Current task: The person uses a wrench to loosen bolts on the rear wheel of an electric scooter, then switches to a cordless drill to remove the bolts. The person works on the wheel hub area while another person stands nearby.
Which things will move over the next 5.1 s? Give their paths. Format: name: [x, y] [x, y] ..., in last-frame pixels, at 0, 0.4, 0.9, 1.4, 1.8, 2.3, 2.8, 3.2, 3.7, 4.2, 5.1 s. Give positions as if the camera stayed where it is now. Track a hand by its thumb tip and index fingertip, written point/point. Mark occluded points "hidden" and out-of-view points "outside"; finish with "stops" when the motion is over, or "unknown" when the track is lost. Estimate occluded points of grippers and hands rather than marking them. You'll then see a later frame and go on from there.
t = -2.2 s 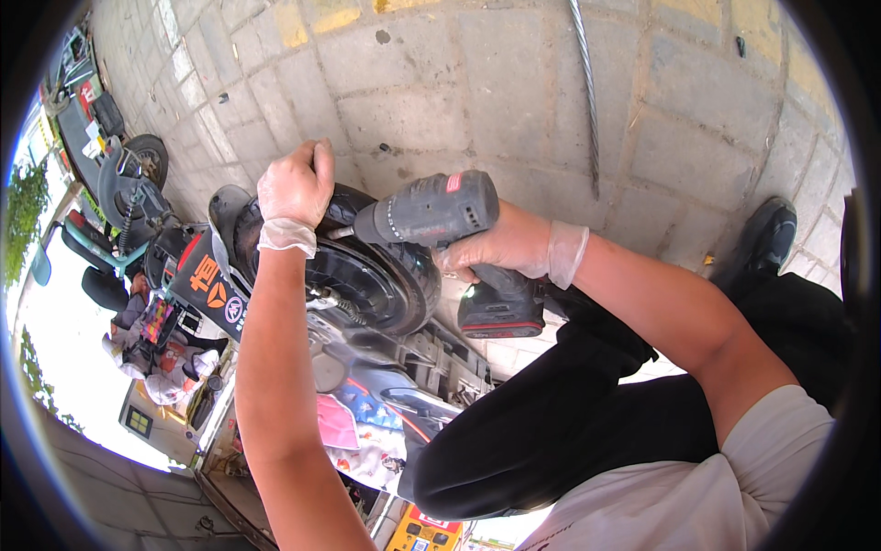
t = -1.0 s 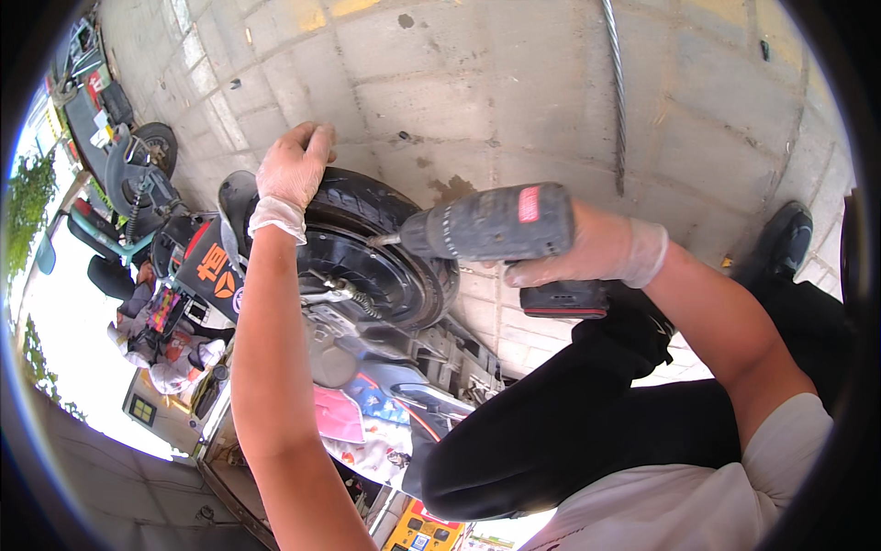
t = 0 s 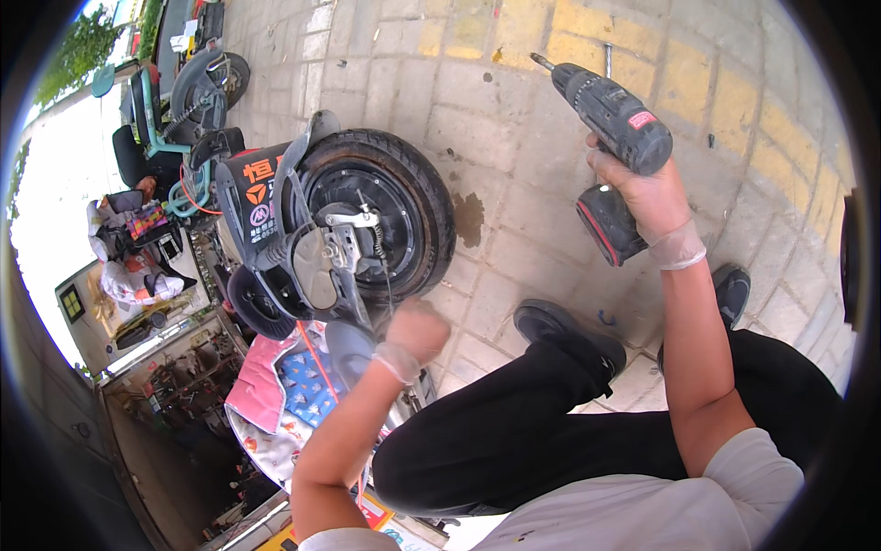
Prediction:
gray cordless drill: [615, 135] [543, 201] [531, 202] [551, 191] [573, 171] [575, 141] [650, 173] [687, 215] stops
left hand: [465, 331]/[455, 318] [495, 269]/[456, 228] [485, 257]/[452, 229] [374, 189]/[384, 181] [290, 181]/[382, 138] [364, 163]/[393, 141] [413, 122]/[481, 117] outside [274, 42]/[328, 5] [279, 40]/outside [470, 6]/[518, 9]
right hand: [594, 163]/[595, 137] [541, 237]/[538, 207] [531, 226]/[519, 195] [552, 207]/[542, 177] [570, 192]/[559, 163] [574, 171]/[575, 135] [650, 175]/[644, 166] [692, 76]/[689, 31] [444, 167]/[441, 65] [407, 133]/[390, 39] [664, 2]/[616, 49]

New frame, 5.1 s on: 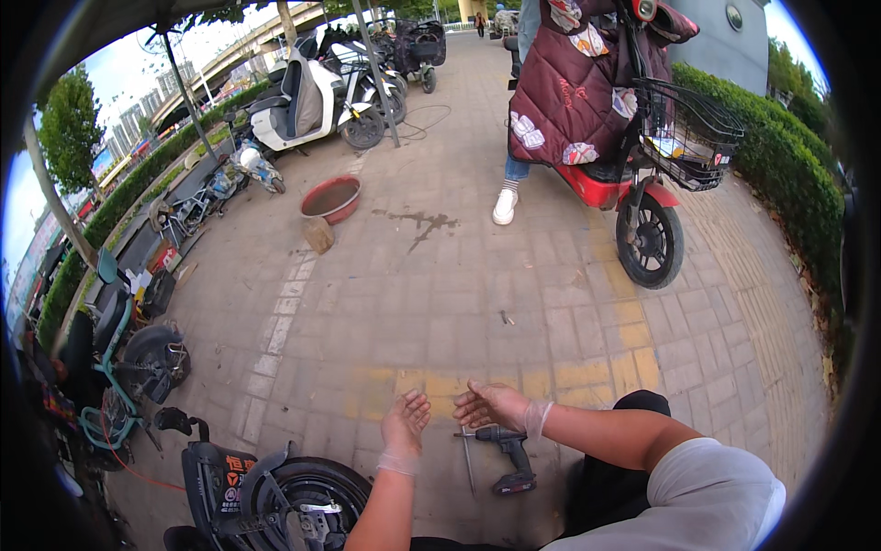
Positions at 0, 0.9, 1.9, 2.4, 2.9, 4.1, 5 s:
left hand: [396, 395]/[415, 394] [353, 413]/[390, 395] [368, 416]/[398, 406] [363, 415]/[389, 405] [375, 412]/[398, 405] [387, 402]/[398, 394] [331, 478]/[324, 455]
right hand: [469, 381]/[456, 404] [451, 397]/[439, 416] [450, 399]/[430, 414] [440, 422]/[433, 433] [447, 417]/[440, 424] [425, 436]/[420, 433] [514, 461]/[533, 449]

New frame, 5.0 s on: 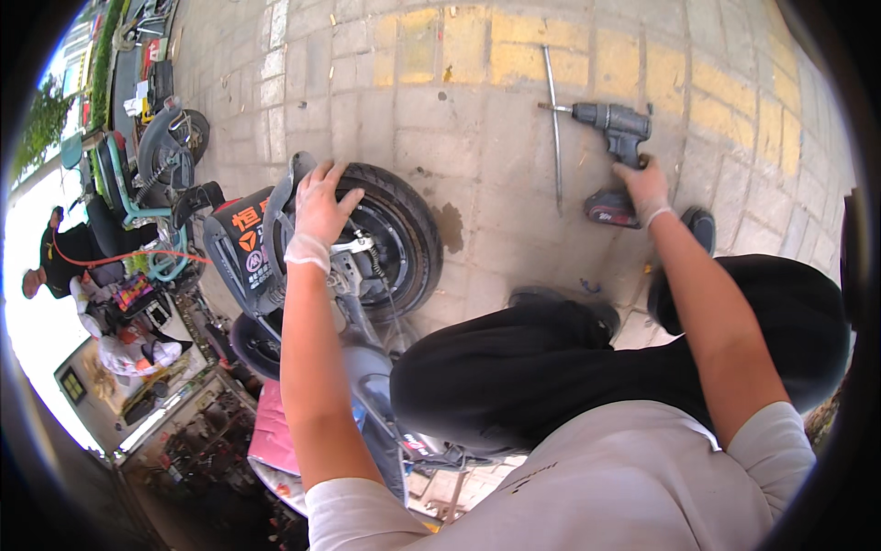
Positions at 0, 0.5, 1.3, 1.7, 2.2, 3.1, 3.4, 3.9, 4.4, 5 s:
gray cordless drill: [619, 141] [612, 157] [501, 226] [459, 222] [448, 236] [456, 224] [459, 223] [460, 216] [474, 224] [478, 224]
black scooter rear wheel: [369, 242] [380, 235] [387, 226] [384, 220] [380, 219] [387, 221] stops
left hand: [357, 194]/[342, 162] [361, 190]/[360, 161] [379, 144]/[370, 155] [393, 151]/[383, 158] [385, 152]/[380, 157] [383, 151]/[377, 156] stops
right hand: [617, 168]/[641, 157] [603, 189]/[614, 173] [500, 248]/[489, 224] [462, 240]/[458, 224] [451, 240]/[454, 230] [456, 237]/[453, 234] [460, 236]/[455, 233] [461, 228]/[461, 227] [481, 233]/[483, 233] [485, 236]/[487, 235]

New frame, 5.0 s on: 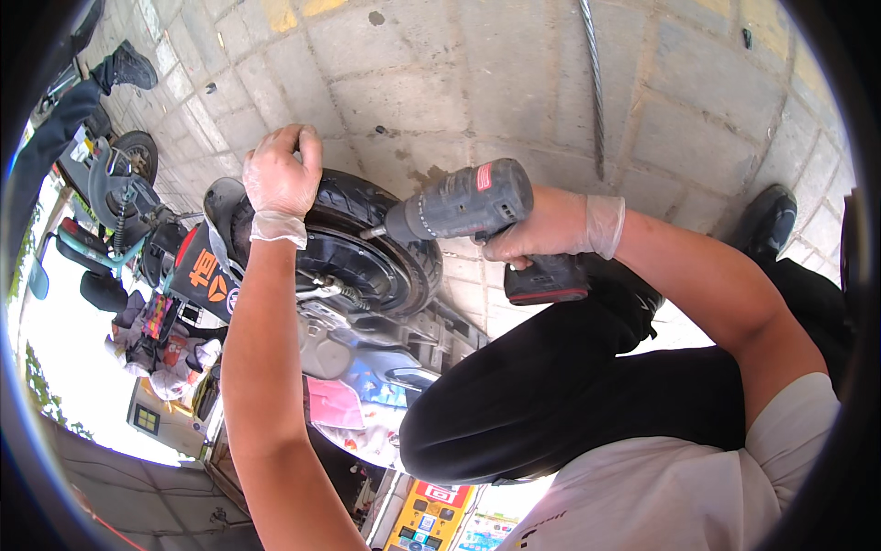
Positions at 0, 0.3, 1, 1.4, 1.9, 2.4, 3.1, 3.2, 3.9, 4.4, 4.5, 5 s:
gray cordless drill: [479, 211] [482, 231] [462, 222] [450, 204] [460, 205] [457, 203] [465, 205] [456, 199] [470, 206] [457, 220] [492, 188] hidden
black scooter rear wheel: [351, 248] [348, 247] [349, 255] [350, 251] [352, 251] [349, 249] [349, 249] [348, 249] [349, 250] [345, 237] [284, 188] hidden
left hand: [307, 129]/[305, 131] [287, 129]/[286, 135] [341, 137]/[336, 137] [336, 136]/[331, 138] [331, 134]/[328, 133] [331, 134]/[326, 133] [320, 133]/[318, 133] [321, 133]/[318, 134] [322, 132]/[318, 133] [335, 127]/[327, 132] [341, 121]/[331, 127] [341, 108]/[333, 109]
right hand: [491, 255]/[494, 249] [498, 268]/[483, 241] [472, 270]/[452, 226] [453, 253]/[448, 242] [463, 256]/[463, 248] [464, 253]/[465, 247] [474, 253]/[476, 248] [463, 250]/[465, 244] [475, 257]/[475, 252] [483, 257]/[487, 238] [504, 222]/[513, 202] [541, 200]/[551, 175]

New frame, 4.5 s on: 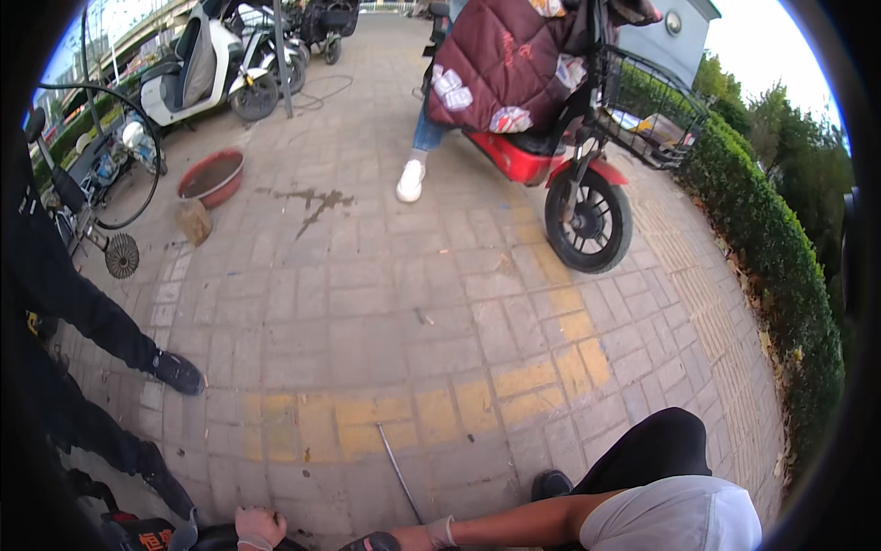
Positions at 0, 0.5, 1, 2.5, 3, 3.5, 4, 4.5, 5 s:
gray cordless drill: [372, 543] hidden hidden outside outside outside outside stops
black scooter rear wheel: [234, 540] hidden hidden outside outside stops
left hand: [281, 518]/[272, 521] [282, 511]/[272, 512] [286, 510]/[274, 510] [277, 513]/[269, 513] [272, 516]/[269, 516] [271, 517]/[268, 516] [270, 516]/[267, 516] [266, 514]/[261, 513] [263, 512]/[258, 512]
right hand: outside/[384, 549] [393, 537]/[396, 530] [401, 545]/[405, 537] outside outside outside outside stops

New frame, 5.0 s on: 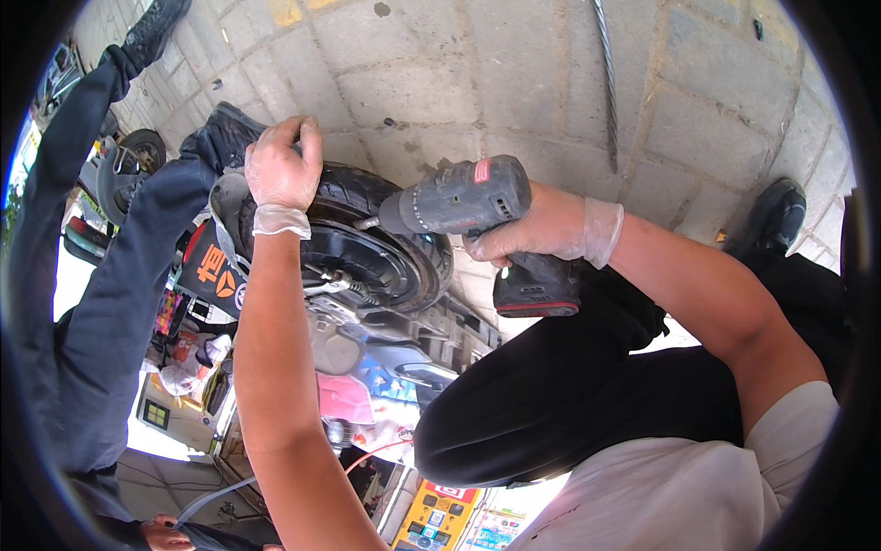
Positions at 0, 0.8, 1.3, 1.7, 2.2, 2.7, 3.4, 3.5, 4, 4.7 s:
gray cordless drill: [475, 205] [485, 219] [484, 245] [480, 222] [445, 196] [476, 204] [481, 209] [471, 204] [473, 211] [459, 203]
left hand: [310, 121]/[308, 121] [312, 121]/[309, 121] [309, 127]/[301, 126] [340, 126]/[335, 126] [321, 123]/[318, 125] stops
right hand: [476, 254]/[465, 239] [486, 266]/[469, 236] [497, 292]/[476, 249] [488, 270]/[467, 233] [444, 245]/[429, 225] [478, 254]/[448, 205] [488, 262]/[453, 204] [479, 258]/[444, 198] [479, 259]/[446, 206] [470, 255]/[440, 215]

